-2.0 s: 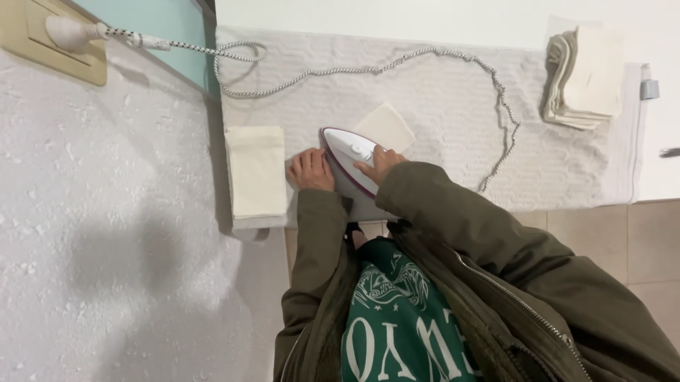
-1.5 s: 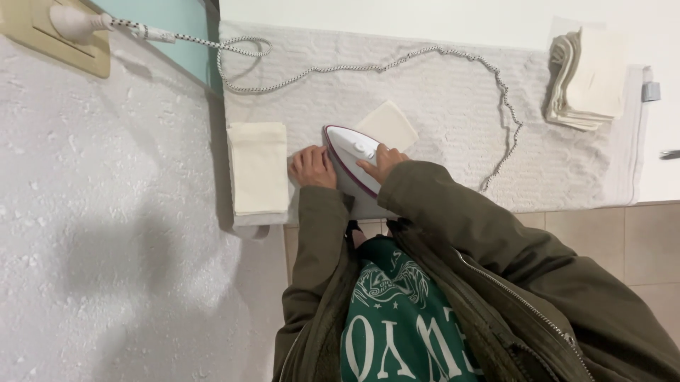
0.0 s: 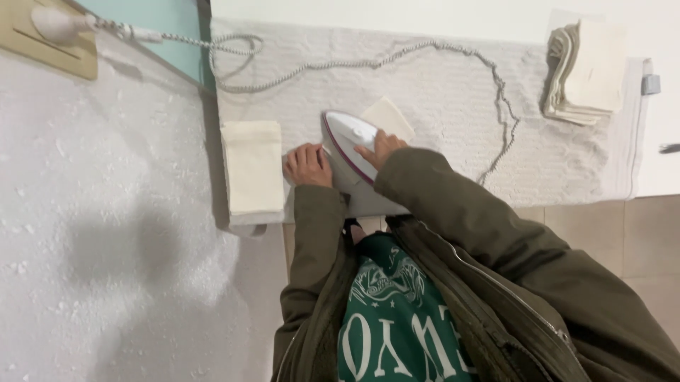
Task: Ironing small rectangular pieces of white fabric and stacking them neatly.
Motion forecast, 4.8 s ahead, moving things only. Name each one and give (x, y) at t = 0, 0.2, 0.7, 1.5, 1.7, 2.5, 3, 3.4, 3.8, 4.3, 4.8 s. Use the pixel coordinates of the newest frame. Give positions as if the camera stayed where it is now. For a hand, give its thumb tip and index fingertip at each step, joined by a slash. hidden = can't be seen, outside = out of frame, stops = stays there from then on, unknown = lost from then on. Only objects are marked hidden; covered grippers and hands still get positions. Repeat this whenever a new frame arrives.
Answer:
white and purple iron: (358, 145) (365, 143) (369, 138) (380, 125) (384, 122) (396, 120) (427, 113) (456, 99) (456, 99) (449, 104) (393, 118)
white fabric rectangle: (373, 135) (373, 135) (373, 135) (373, 135) (373, 135) (373, 135) (373, 135) (370, 140) (341, 125) (365, 132) (365, 132)
left hand: (320, 148)/(319, 148) (320, 149)/(318, 147) (354, 156)/(332, 132) (354, 155)/(334, 130) (354, 155)/(335, 131) (356, 156)/(335, 131) (345, 149)/(326, 127) (340, 150)/(331, 143) (333, 153)/(335, 141) (344, 169)/(344, 152) (346, 166)/(341, 143)
right hand: (356, 153)/(380, 145) (361, 148)/(386, 144) (368, 140)/(393, 133) (378, 126)/(403, 123) (381, 123)/(405, 121) (392, 116)/(418, 113) (428, 117)/(450, 120) (393, 106)/(381, 100) (392, 99)/(388, 103) (451, 102)/(474, 93) (390, 122)/(412, 119)

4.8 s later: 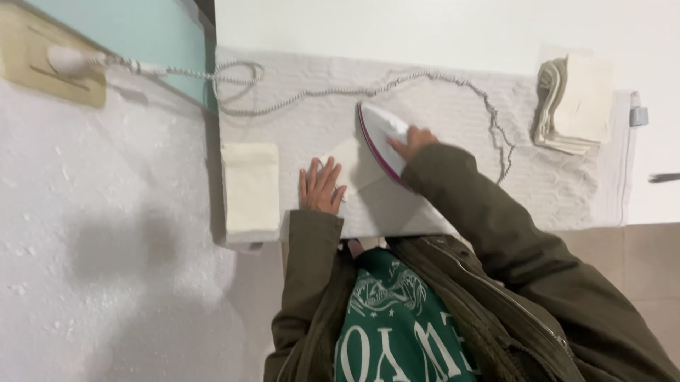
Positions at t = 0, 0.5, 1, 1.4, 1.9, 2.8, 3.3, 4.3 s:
white and purple iron: (390, 141) (390, 145) (384, 150) (369, 145) (361, 153) (349, 163) stops
left hand: (344, 187)/(339, 165) (345, 191)/(339, 168) (346, 192)/(340, 170) (345, 189)/(337, 166) (344, 187)/(337, 167) (318, 192)/(319, 182) (321, 191)/(324, 191) (316, 192)/(319, 191)
right hand: (387, 145)/(409, 142) (389, 144)/(410, 139) (380, 147)/(403, 141) (369, 152)/(390, 149) (361, 158)/(384, 152) (351, 171)/(373, 167) (348, 176)/(371, 170) (360, 186)/(365, 166)

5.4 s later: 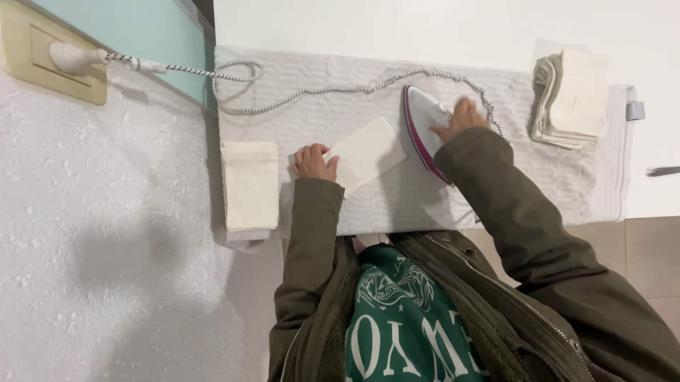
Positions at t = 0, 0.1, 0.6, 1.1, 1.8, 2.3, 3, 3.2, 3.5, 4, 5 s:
white and purple iron: (433, 129) (442, 149) (442, 149) (442, 149) (442, 149) (442, 149) (442, 149) (442, 149) (442, 149) (429, 142) (367, 154)
white fabric rectangle: (363, 155) (366, 158) (264, 199) (265, 194) (247, 190) stops
white fabric rectangle: (580, 92) (580, 92) (580, 92) (580, 92) (580, 92) (580, 92) (520, 145) (390, 196) (356, 203) (335, 185) (300, 205)
left hand: (337, 160)/(326, 152) (340, 162)/(332, 159) (301, 209)/(286, 184) (268, 208)/(264, 198) (233, 242)/(219, 238) (280, 207)/(263, 195) (362, 206)/(342, 181) (393, 226)/(367, 181) (343, 203)/(341, 195) (328, 187)/(307, 172) (341, 194)/(316, 173)
right hand: (427, 132)/(454, 126) (408, 137)/(418, 101) (292, 164)/(294, 158) (286, 152)/(283, 139) (545, 123)/(548, 117) (550, 143)/(554, 138) (522, 127)/(528, 125) (421, 192)/(420, 179) (385, 148)/(388, 138) (437, 141)/(453, 143) (369, 146)/(390, 141)

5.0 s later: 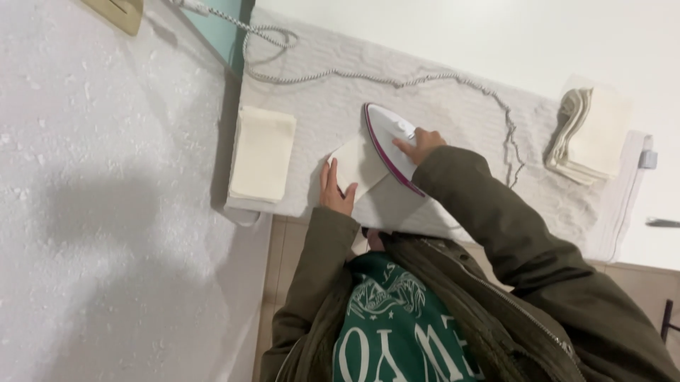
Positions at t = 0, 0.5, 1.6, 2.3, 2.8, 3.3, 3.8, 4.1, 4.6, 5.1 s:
white and purple iron: (396, 143) (387, 138) (377, 156) (369, 155) (360, 157) (358, 159) (359, 162) (361, 165) (363, 163) (362, 155)
left hand: (356, 182)/(335, 155) (356, 181)/(334, 153) (361, 182)/(340, 155) (354, 184)/(337, 156) (336, 178)/(337, 173) (345, 196)/(344, 195) (345, 193)/(344, 193) stops
right hand: (393, 139)/(414, 139) (387, 139)/(407, 136) (376, 154)/(396, 149) (371, 160)/(392, 153) (364, 163)/(386, 156) (361, 166)/(383, 159) (361, 169)/(383, 161) (361, 170)/(383, 164) (364, 170)/(386, 163) (364, 162)/(387, 156)

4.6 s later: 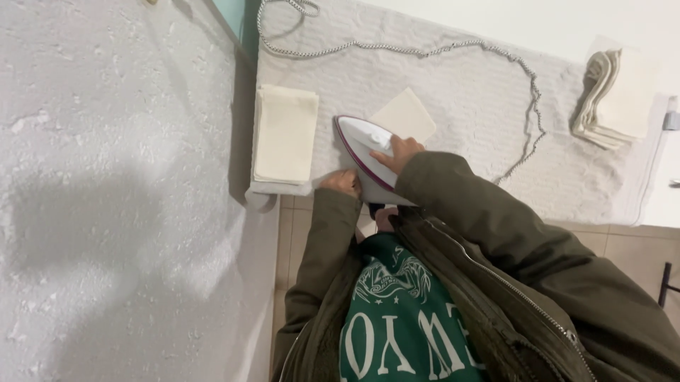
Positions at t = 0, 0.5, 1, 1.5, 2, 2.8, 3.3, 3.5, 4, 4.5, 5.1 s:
white and purple iron: (371, 151) (369, 142) (373, 139) (378, 136) (386, 134) (388, 128) (397, 129) (401, 131) (412, 130) (417, 124) (425, 124)
left hand: (354, 180)/(352, 183) (351, 178)/(350, 183) (364, 168)/(348, 142) stops
right hand: (372, 158)/(394, 150) (372, 149)/(394, 142) (375, 145)/(398, 140) (378, 138)/(401, 136) (383, 137)/(407, 134) (387, 129)/(411, 126) (394, 127)/(415, 124) (398, 127)/(421, 125) (407, 124)/(429, 124) (415, 121)/(437, 122) (424, 114)/(444, 118)

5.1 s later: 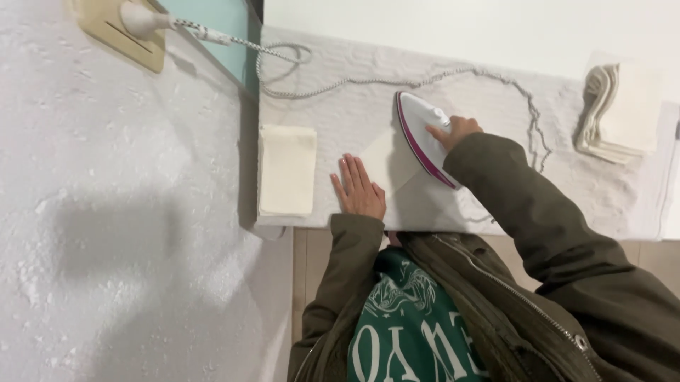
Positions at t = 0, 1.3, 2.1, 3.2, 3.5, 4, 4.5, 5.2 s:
white and purple iron: (428, 135) (500, 138) (484, 141) (434, 143) (428, 142) (416, 152) (404, 154) (388, 150)
white fabric rectangle: (391, 163) (395, 149) (424, 153) stops
left hand: (371, 181)/(353, 155) (368, 163)/(362, 160) (389, 189)/(389, 167) (392, 186)/(389, 163) (388, 187)/(387, 165) (387, 184)/(385, 160) (377, 178)/(371, 159) (375, 177)/(368, 157)
right hand: (426, 126)/(447, 128) (417, 131)/(413, 123) (488, 137)/(499, 148) (434, 135)/(457, 137) (425, 144)/(448, 145) (415, 151)/(439, 149) (403, 155)/(425, 153) (389, 156)/(414, 153)

